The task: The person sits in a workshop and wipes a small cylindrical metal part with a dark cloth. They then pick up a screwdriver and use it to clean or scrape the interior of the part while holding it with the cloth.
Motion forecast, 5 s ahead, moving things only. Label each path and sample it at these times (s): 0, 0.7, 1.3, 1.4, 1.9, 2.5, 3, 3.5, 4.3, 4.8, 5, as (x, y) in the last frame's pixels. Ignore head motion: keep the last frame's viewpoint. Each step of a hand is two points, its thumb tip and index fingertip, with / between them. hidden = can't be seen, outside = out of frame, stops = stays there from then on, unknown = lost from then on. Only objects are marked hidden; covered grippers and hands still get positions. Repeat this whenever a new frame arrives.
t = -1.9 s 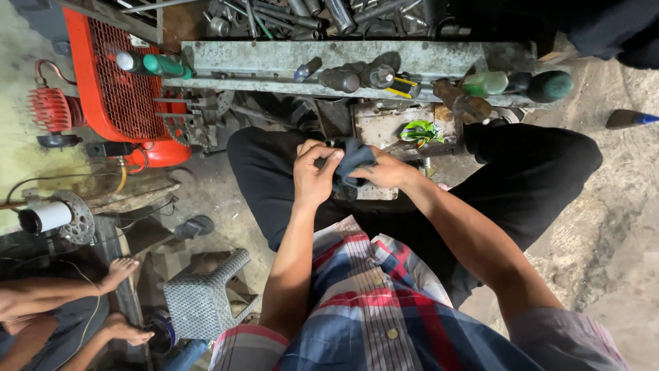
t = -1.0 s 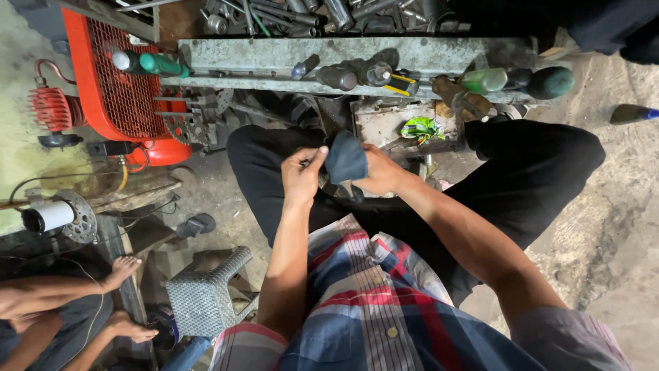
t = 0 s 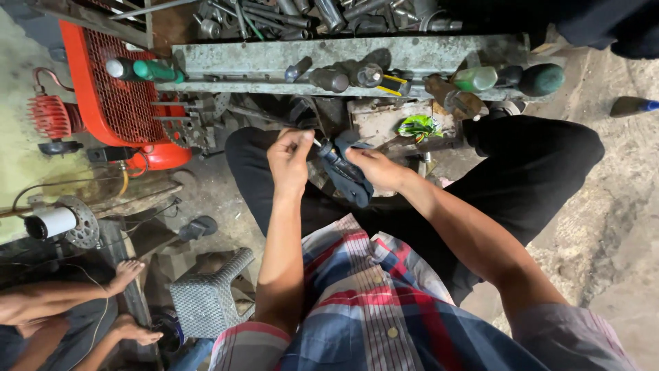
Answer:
dark cloth: (350, 173) (348, 156) (345, 150) (344, 153) (349, 152) (349, 140) (350, 140) (352, 146) (351, 145) (350, 146) (345, 138)
black cylindrical impact driver: (338, 163) (325, 164) (320, 161) (319, 161) (330, 156) (327, 147) hidden hidden hidden (342, 157) (332, 156)
left hand: (312, 134)/(313, 138) (300, 151)/(300, 154) (311, 153)/(310, 152) (313, 152)/(311, 151) (323, 143)/(323, 137) (319, 136)/(307, 133) (324, 135)/(308, 134) (326, 135)/(307, 135) (317, 135)/(298, 133) (330, 136)/(312, 130) (314, 134)/(299, 133)
right hand: (348, 151)/(337, 164) (341, 158)/(352, 171) (337, 167)/(343, 163) (337, 183)/(335, 172) (336, 183)/(331, 155) (347, 161)/(341, 148) (349, 164)/(344, 152) (354, 171)/(349, 157) (345, 170)/(345, 163) (365, 137)/(337, 139) (350, 144)/(348, 159)

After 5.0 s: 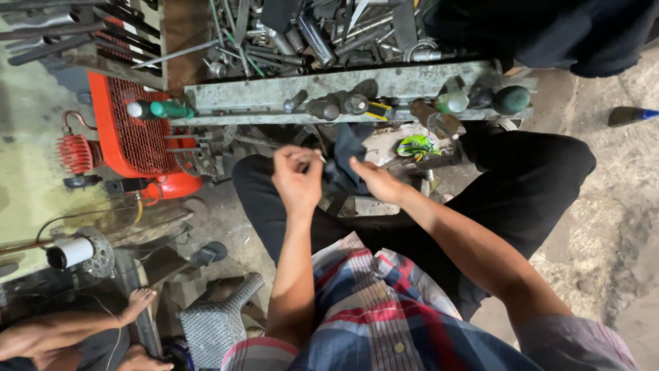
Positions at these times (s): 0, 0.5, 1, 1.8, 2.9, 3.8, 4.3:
dark cloth: (348, 155) (355, 207) (375, 155) (392, 170) (402, 185) (395, 174) (389, 184)
black cylindrical impact driver: (336, 172) (364, 194) (370, 177) (364, 183) (360, 196) stops
left hand: (317, 152)/(303, 151) (340, 172)/(331, 159) (376, 190)/(356, 181) (363, 196)/(353, 177) (361, 206)/(367, 198) (364, 203)/(362, 184) (359, 196)/(371, 196)
right hand: (353, 160)/(353, 174) (365, 161)/(341, 183) (372, 159)/(367, 157) (402, 176)/(396, 173) (406, 192)/(403, 189) (401, 179)/(395, 175) (393, 185)/(387, 181)

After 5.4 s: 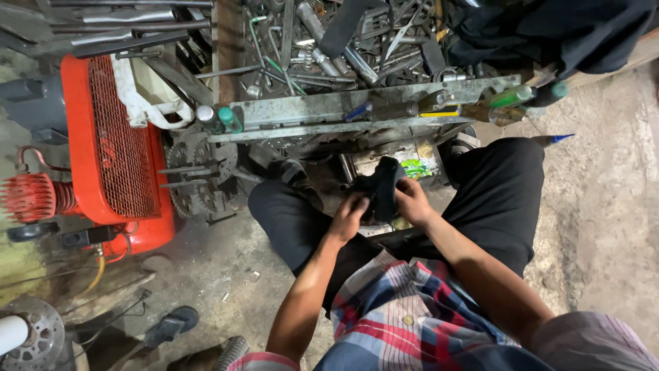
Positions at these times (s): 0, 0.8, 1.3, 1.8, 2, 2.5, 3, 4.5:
dark cloth: (381, 188) (385, 191) (384, 186) (384, 182) (390, 183) (388, 175) (393, 184) (373, 198)
left hand: (365, 200)/(369, 197) (363, 196)/(372, 207) (372, 201)/(373, 195) (379, 204)/(379, 196) (388, 203)/(379, 192) (370, 196)/(365, 193) (361, 192)/(358, 192) (350, 187)/(351, 187)
right hand: (389, 187)/(384, 182) (388, 193)/(383, 189) (389, 187)/(390, 189) (396, 177)/(392, 179) (410, 168)/(393, 166) (397, 177)/(390, 175) (396, 177)/(390, 182) (383, 186)/(372, 191)

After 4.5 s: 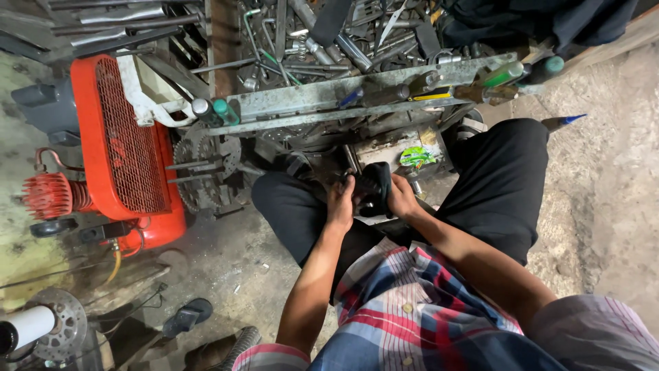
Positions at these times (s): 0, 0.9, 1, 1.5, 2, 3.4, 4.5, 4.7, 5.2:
dark cloth: (375, 188) (369, 193) (369, 192) (364, 187) (363, 188) (400, 177) (375, 199) (375, 200) (394, 186)
black cylindrical impact driver: (359, 189) (292, 131) (284, 110) (286, 70) (287, 62) (286, 70) stops
long blue-handled screwdriver: (350, 98) (350, 98) (350, 98) (350, 98) (350, 98) (350, 98) (388, 54) (379, 0) (228, 185)
left hand: (351, 178)/(352, 178) (292, 126)/(280, 104) (284, 101)/(269, 83) (294, 62)/(270, 50) (306, 53)/(275, 51) (421, 203)/(415, 189) (393, 64)/(392, 43) (381, 22)/outside (187, 194)/(186, 158)
right hand: (384, 175)/(374, 181) (375, 177)/(366, 184) (373, 176)/(364, 183) (369, 176)/(358, 182) (367, 179)/(358, 183) (363, 186)/(356, 183) (341, 204)/(346, 198) (348, 211)/(343, 202) (365, 194)/(357, 184)

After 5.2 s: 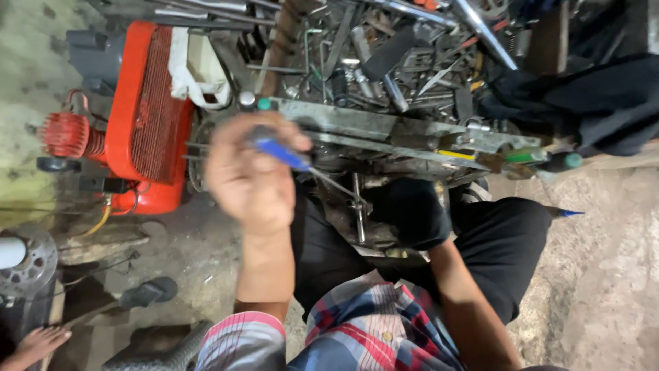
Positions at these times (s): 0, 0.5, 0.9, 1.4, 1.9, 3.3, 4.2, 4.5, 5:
dark cloth: (410, 213) (380, 198) (363, 202) (367, 205) (366, 207) (368, 198) (372, 200) (371, 202) (389, 211)
long blue-handled screwdriver: (299, 163) (334, 175) (334, 187) (345, 197) (339, 189) (343, 180) stops
left hand: (260, 160)/(263, 129) (329, 175)/(325, 166) (326, 182)/(324, 180) (341, 189)/(336, 194) (336, 184)/(333, 192) (344, 185)/(346, 174) (344, 185)/(341, 183) (348, 186)/(348, 177) (346, 175)/(335, 176)
right hand: (381, 213)/(376, 203) (370, 197)/(363, 186) (352, 199)/(350, 187) (359, 204)/(361, 191) (355, 208)/(359, 188) (360, 204)/(360, 194) (363, 204)/(364, 201) (361, 201)/(356, 192) (382, 215)/(383, 217)

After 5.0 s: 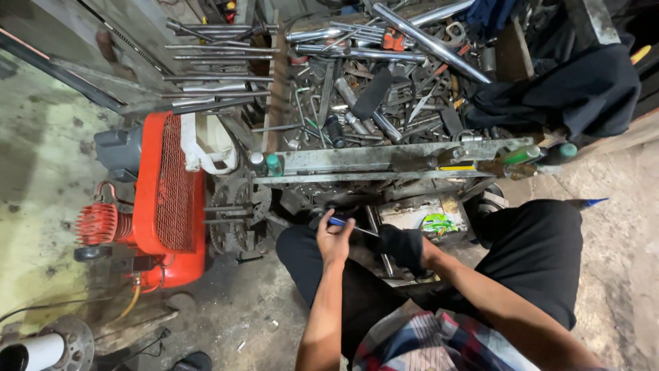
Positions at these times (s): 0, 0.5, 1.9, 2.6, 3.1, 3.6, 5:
dark cloth: (399, 247) (391, 246) (388, 238) (396, 242) (415, 255) (403, 252) (404, 270)
long blue-handled screwdriver: (348, 226) (361, 224) (359, 221) (363, 220) (361, 228) (365, 229) (301, 231)
left hand: (351, 220)/(340, 223) (365, 226)/(361, 212) (367, 227)/(364, 228) (366, 226)/(367, 224) (353, 223)/(350, 230) (365, 231)/(364, 231) (305, 235)/(322, 241)
right hand: (394, 253)/(395, 254) (384, 241)/(379, 237) (377, 239)/(374, 227) (386, 241)/(383, 239) (407, 260)/(398, 243) (394, 255)/(389, 250) (389, 282)/(378, 262)

